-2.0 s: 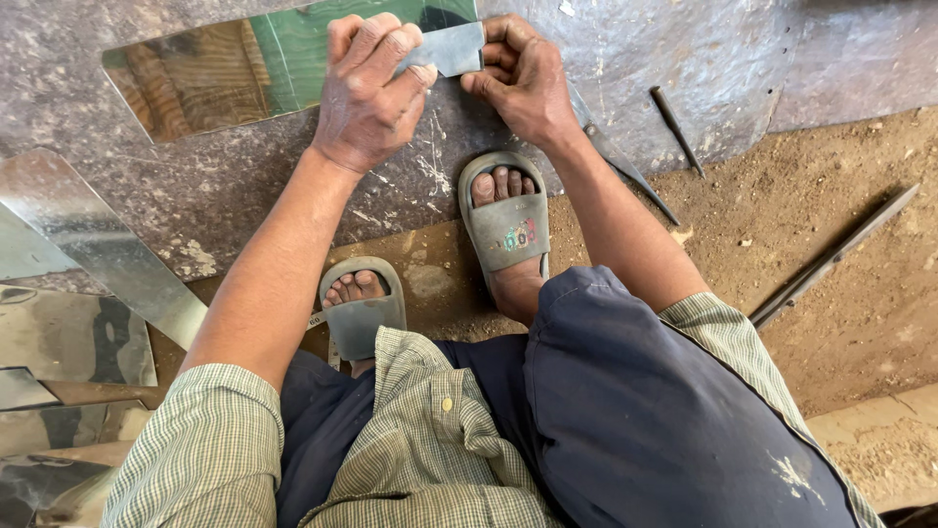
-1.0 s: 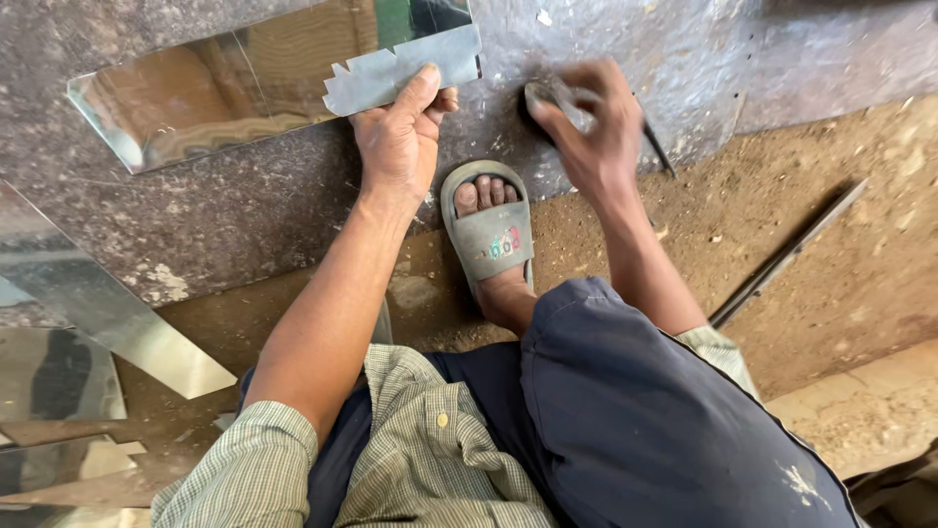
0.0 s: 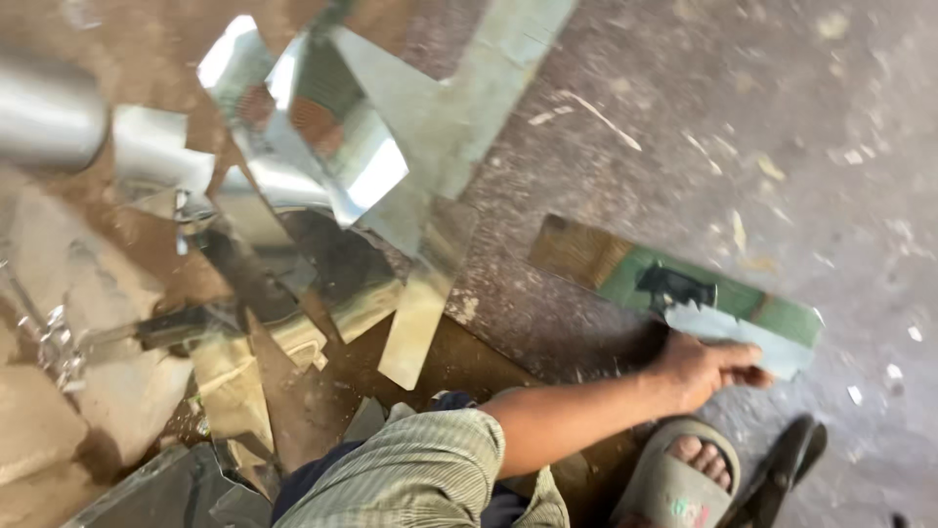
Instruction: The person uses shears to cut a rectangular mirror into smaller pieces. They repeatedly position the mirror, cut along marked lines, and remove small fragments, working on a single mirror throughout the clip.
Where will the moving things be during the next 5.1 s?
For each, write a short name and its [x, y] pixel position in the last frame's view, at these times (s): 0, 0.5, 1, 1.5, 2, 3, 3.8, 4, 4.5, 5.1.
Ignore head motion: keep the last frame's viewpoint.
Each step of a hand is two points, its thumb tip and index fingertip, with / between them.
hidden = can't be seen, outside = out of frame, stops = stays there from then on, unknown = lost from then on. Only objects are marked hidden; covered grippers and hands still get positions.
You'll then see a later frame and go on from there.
long mirror-finish sheet: [674, 290] [672, 285] [680, 295] [690, 295] [694, 294] [729, 281] [731, 334] [731, 336] stops
small notched metal template: [737, 334] [745, 333] [785, 352] [792, 352] [796, 350] [711, 309] [706, 307] [704, 308] stops
long steel shears: [799, 514] [801, 501] [823, 476] [841, 475] [844, 470] outside [772, 448] [778, 453] [772, 443] [785, 437]
left hand: [758, 352]/[760, 341] [765, 348]/[766, 331] [812, 368]/[819, 359] [819, 372]/[823, 364] [823, 373]/[828, 367] [739, 321]/[734, 313] [706, 278]/[698, 285] [700, 278]/[695, 284] [688, 279]/[689, 294] [681, 281]/[686, 296]

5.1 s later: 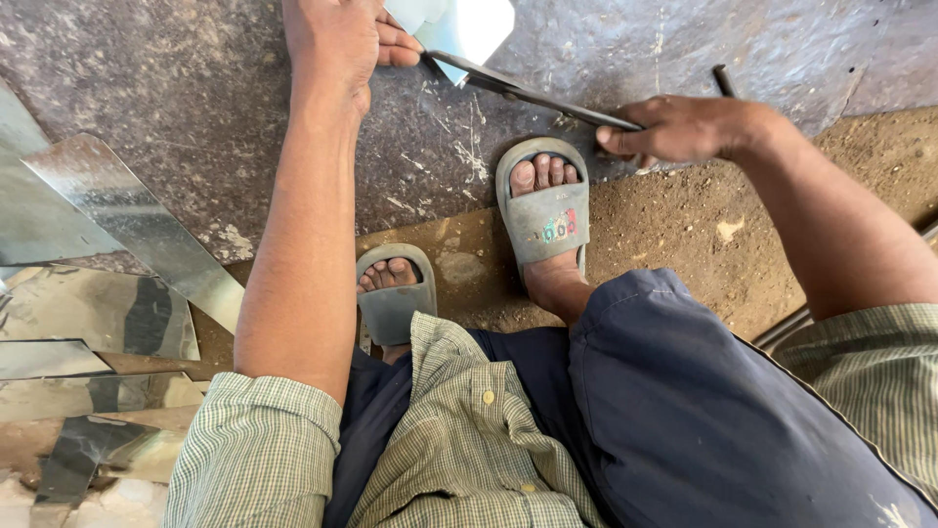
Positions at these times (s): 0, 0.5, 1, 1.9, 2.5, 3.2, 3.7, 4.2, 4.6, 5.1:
long mirror-finish sheet: [466, 21] [457, 9] outside outside outside [357, 6] [348, 12] [335, 12] stops
small notched metal template: [412, 10] outside outside outside [474, 105] [474, 105] [455, 114] outside [475, 14] [492, 15]
long steel shears: [539, 100] [561, 108] [742, 142] stops
left hand: outside/[389, 4] outside outside [420, 8]/[443, 18] outside [430, 122]/[429, 110] [444, 117]/[450, 109] [448, 9]/outside [469, 50]/[479, 17] [476, 50]/[487, 29]
right hand: [595, 137]/[602, 128] [613, 156]/[619, 143] [571, 30]/[552, 28] [583, 8]/[562, 12] outside [519, 13]/[519, 12] [525, 19]/outside [521, 42]/outside stops

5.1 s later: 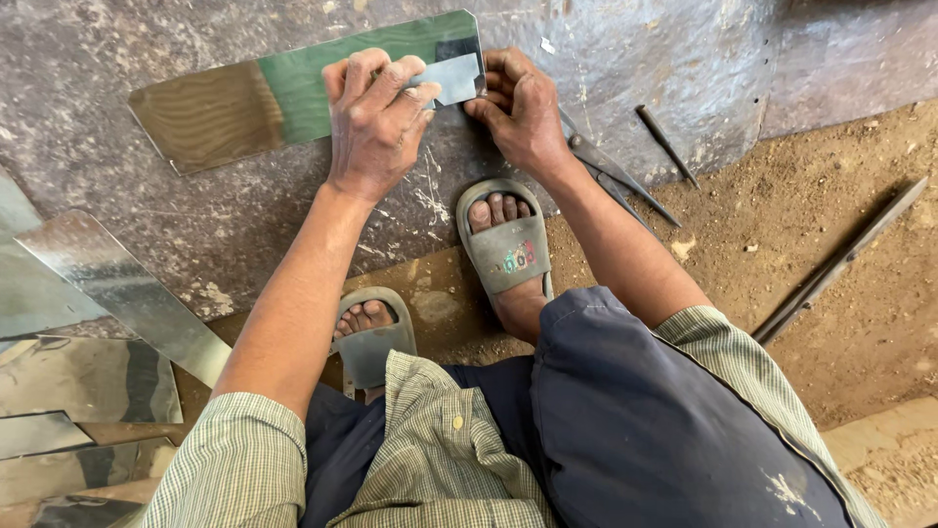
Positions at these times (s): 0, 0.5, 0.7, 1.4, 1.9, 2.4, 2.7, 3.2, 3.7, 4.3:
long mirror-finish sheet: [308, 91] [309, 92] [308, 92] [306, 88] [313, 88] [314, 99] [310, 110] [319, 98] [341, 90] [338, 76]
small notched metal template: [437, 82] [445, 81] [445, 82] [444, 77] [419, 87] [422, 97] [421, 97] [436, 81] [456, 59] [452, 53]
long steel shears: [601, 164] [601, 164] [601, 164] [601, 164] [601, 164] [601, 164] [582, 160] [549, 161] [530, 140] [533, 127]
left hand: [429, 111]/[434, 94] [438, 114]/[441, 99] [439, 111]/[442, 98] [435, 103]/[442, 95] [451, 92]/[454, 84] [446, 94]/[431, 75] [444, 92]/[435, 79] [465, 74]/[466, 63] [484, 53]/[487, 39] [486, 47]/[492, 37]
right hand: [471, 103]/[472, 66] [474, 102]/[475, 66] [475, 101]/[474, 66] [470, 93]/[474, 66] [473, 70]/[476, 64] [567, 132]/[587, 106] [629, 213]/[645, 189] [589, 234]/[581, 253] [560, 210]/[550, 226] [560, 198]/[569, 233]

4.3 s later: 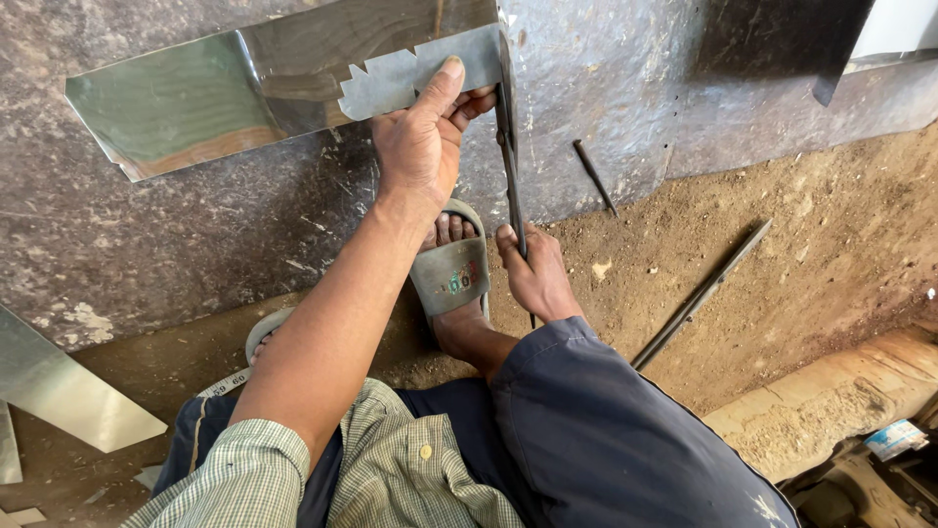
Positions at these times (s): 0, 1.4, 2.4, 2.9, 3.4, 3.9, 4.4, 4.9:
long mirror-finish sheet: [286, 76] [352, 98] hidden hidden [363, 107] [405, 61] [345, 18] [398, 2]
small notched metal template: [419, 73] [291, 95] hidden hidden [299, 99] [326, 57] [319, 58] [317, 133]
long steel shears: [511, 164] [493, 206] [442, 179] [439, 170] [447, 178] [520, 187] stops
left hand: [452, 73]/[457, 63] [258, 44]/[256, 57] unknown
right hand: [505, 224]/[510, 257] [535, 246]/[533, 241] [488, 208]/[494, 215] [485, 202]/[504, 201] [482, 210]/[490, 182] [476, 154]/[465, 153] [506, 103]/[503, 94] [499, 91]/[487, 96]

